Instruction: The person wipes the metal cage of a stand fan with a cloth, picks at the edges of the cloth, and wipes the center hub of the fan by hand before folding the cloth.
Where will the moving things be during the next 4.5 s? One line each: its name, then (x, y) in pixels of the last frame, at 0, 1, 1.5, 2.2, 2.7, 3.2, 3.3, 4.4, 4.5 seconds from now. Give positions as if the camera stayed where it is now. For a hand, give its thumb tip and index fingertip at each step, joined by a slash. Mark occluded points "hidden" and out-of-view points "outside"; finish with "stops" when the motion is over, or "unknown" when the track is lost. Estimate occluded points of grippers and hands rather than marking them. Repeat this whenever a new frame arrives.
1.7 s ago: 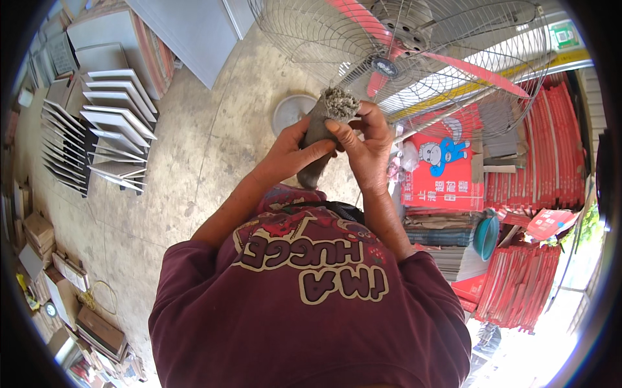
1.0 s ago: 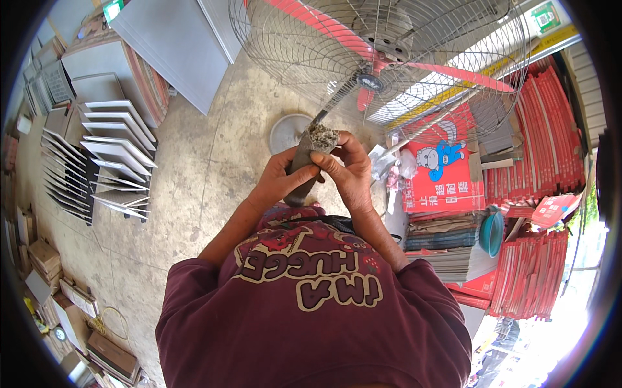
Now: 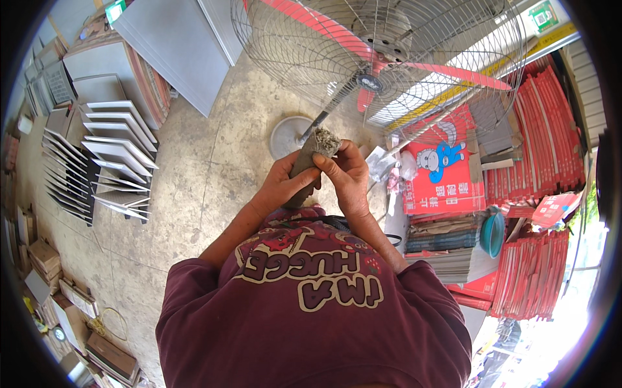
gray frayed cloth: (309, 160) (308, 162) (305, 160) (304, 161) (304, 163) (302, 161) (304, 162) (309, 53) (327, 2)
left hand: (316, 171)/(321, 161) (313, 172)/(315, 163) (310, 169)/(312, 160) (311, 169)/(314, 161) (311, 171)/(313, 163) (309, 171)/(310, 164) (309, 171)/(309, 168) (323, 62)/(311, 40) (341, 13)/outside
right hand: (319, 158)/(326, 148) (318, 162)/(323, 152) (316, 159)/(322, 151) (316, 160)/(321, 151) (315, 162)/(321, 154) (319, 153)/(334, 128) (346, 119)/(371, 85) outside outside

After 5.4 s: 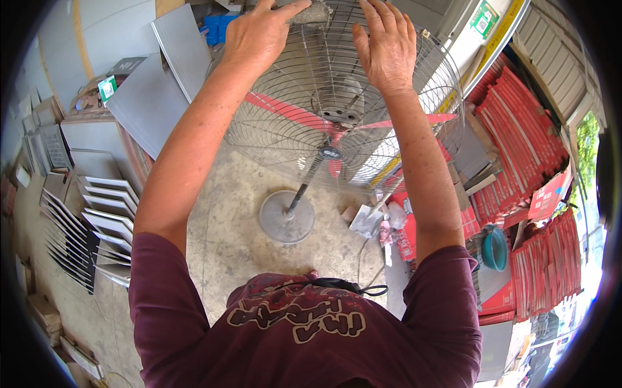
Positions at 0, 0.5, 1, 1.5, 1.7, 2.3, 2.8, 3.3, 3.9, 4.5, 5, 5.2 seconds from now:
gray frayed cloth: (301, 14) (252, 30) (292, 36) (275, 32) (307, 44) (269, 38) (302, 60) (306, 100) (318, 150) (305, 180) (268, 149) (254, 117)
left hand: (288, 24)/(313, 1) (251, 40)/(253, 15) (281, 51)/(295, 23) (267, 48)/(272, 18) (292, 58)/(307, 29) (266, 52)/(271, 21) (289, 78)/(307, 47) (304, 119)/(317, 93) (316, 163)/(327, 143) (306, 188)/(306, 171) (273, 155)/(267, 138) (262, 122)/(252, 101)
right hand: (361, 24)/(371, 1) (361, 28)/outside (361, 31)/(372, 0) (360, 30)/(371, 1) (360, 26)/(371, 3) (362, 31)/(371, 0) (362, 30)/(372, 0) (362, 29)/(371, 1) (362, 28)/(371, 1) (362, 29)/(372, 3) (352, 23)/(369, 1) (347, 20)/(366, 0)

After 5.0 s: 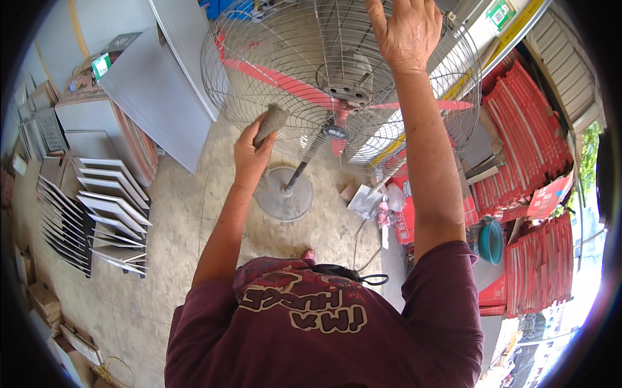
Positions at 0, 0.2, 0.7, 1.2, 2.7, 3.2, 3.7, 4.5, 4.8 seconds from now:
gray frayed cloth: (268, 126) (253, 91) (253, 79) (254, 65) (324, 121) (321, 109) (322, 81) (324, 16) (315, 52)
left hand: (273, 133)/(266, 115) (262, 97)/(251, 74) outside (329, 7)/outside (321, 133)/(336, 115) (318, 119)/(324, 94) outside (317, 26)/outside (320, 70)/(341, 42)

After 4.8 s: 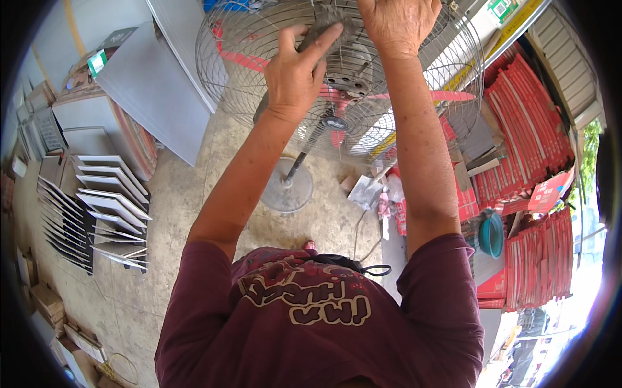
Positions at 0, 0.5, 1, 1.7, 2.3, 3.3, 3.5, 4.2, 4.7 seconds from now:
gray frayed cloth: (313, 41) (326, 93) (326, 95) (252, 87) (307, 24) (317, 121) (309, 90) outside (314, 73)
left hand: (318, 59)/(339, 30) (327, 106)/(344, 89) (319, 108)/(332, 84) outside (312, 44)/(332, 13) (310, 134)/(320, 112) (306, 104)/(311, 78) (290, 10)/outside (315, 91)/(322, 63)

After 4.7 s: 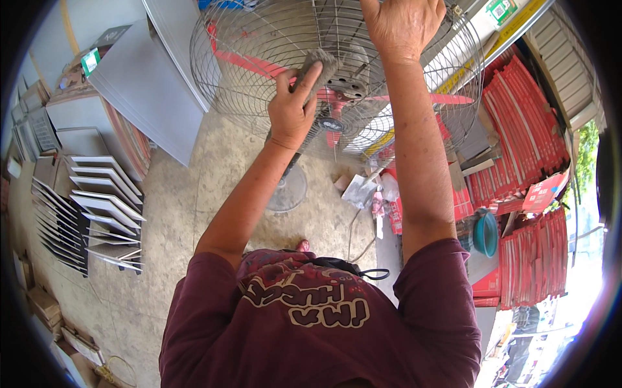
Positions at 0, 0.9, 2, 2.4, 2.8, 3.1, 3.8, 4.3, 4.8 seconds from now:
gray frayed cloth: (311, 75) (291, 169) (284, 180) (283, 190) (289, 188) (297, 189) (311, 176) (306, 169) (297, 160)
left hand: (311, 93)/(319, 65) (301, 159)/(293, 142) (285, 199)/(268, 167) (277, 198)/(272, 193) (280, 197)/(276, 192) (286, 194)/(288, 188) (303, 178)/(304, 173) (297, 168)/(298, 165) (284, 152)/(289, 151)
right hand: outside outside (286, 189)/(294, 176) (285, 197)/(291, 184) (290, 195)/(295, 183) (300, 190)/(302, 181) (319, 174)/(318, 176) (314, 165)/(313, 169) (304, 155)/(304, 159)

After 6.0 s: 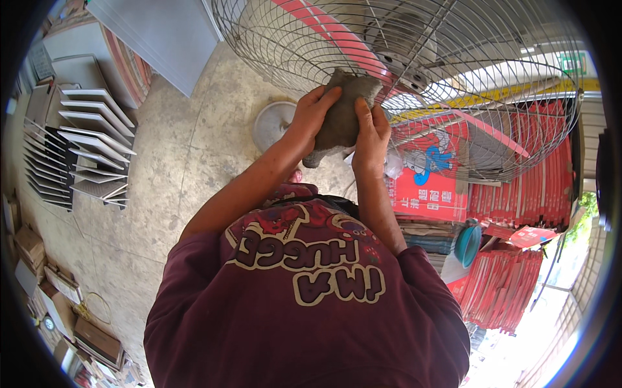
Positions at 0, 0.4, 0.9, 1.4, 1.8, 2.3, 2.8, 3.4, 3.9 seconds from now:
gray frayed cloth: (341, 113) (327, 123) (338, 106) (334, 111) (330, 102) (337, 99) (321, 103) (332, 92) (330, 92)
left hand: (336, 88)/(343, 93) (319, 102)/(330, 106) (328, 86)/(337, 90) (323, 91)/(333, 94) (318, 81)/(327, 82) (323, 81)/(333, 79) (311, 82)/(319, 83) (318, 72)/(327, 71) (312, 67)/(323, 66)
right hand: (361, 99)/(356, 112) (342, 106)/(338, 117) (351, 99)/(347, 102) (347, 102)/(345, 107) (343, 90)/(341, 99) (351, 95)/(345, 97) (336, 89)/(335, 100) (348, 83)/(345, 90) (347, 85)/(341, 83)

